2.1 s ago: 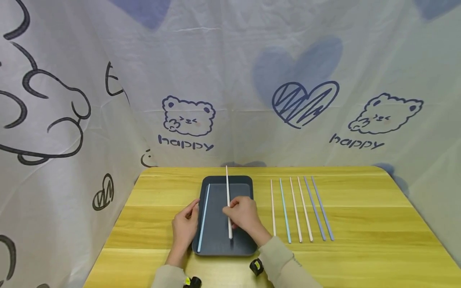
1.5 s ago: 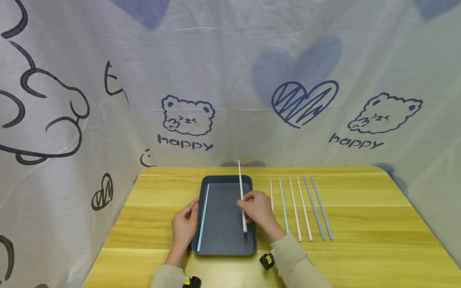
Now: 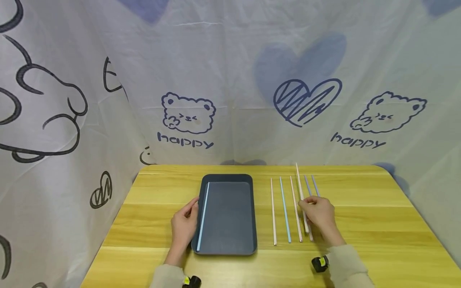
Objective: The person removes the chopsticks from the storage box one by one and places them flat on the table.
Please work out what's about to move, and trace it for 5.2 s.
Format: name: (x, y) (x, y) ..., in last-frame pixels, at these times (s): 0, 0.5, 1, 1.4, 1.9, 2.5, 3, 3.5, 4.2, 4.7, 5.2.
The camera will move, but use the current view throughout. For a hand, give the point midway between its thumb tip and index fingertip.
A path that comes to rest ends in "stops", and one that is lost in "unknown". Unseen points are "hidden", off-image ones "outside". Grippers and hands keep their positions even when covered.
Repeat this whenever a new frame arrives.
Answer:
pale pink chopstick: (302, 198) (318, 201) (328, 206) stops
right hand: (297, 200) (312, 202) (322, 206) (323, 208) (324, 208) (321, 205) (294, 199) (276, 198) (256, 199) (243, 201) (235, 204)

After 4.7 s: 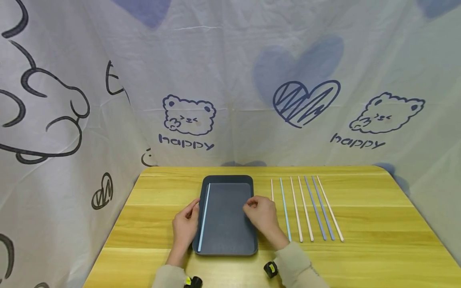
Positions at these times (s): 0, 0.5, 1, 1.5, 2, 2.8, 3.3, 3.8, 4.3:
right hand: (244, 202) (235, 205) (225, 211) (217, 217) (209, 219) (204, 222) (207, 224) (210, 224) (212, 223)

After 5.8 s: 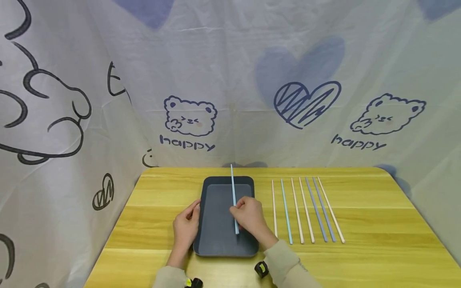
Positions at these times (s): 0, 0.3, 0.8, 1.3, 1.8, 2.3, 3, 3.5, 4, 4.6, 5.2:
light blue chopstick: (234, 199) (242, 196) (250, 192) (266, 190) (281, 189) (297, 192) (318, 196) (333, 199) (342, 205) (341, 208) (340, 209)
right hand: (234, 206) (242, 202) (251, 199) (264, 198) (278, 197) (293, 198) (313, 202) (329, 204) (338, 207) (339, 210) (336, 211)

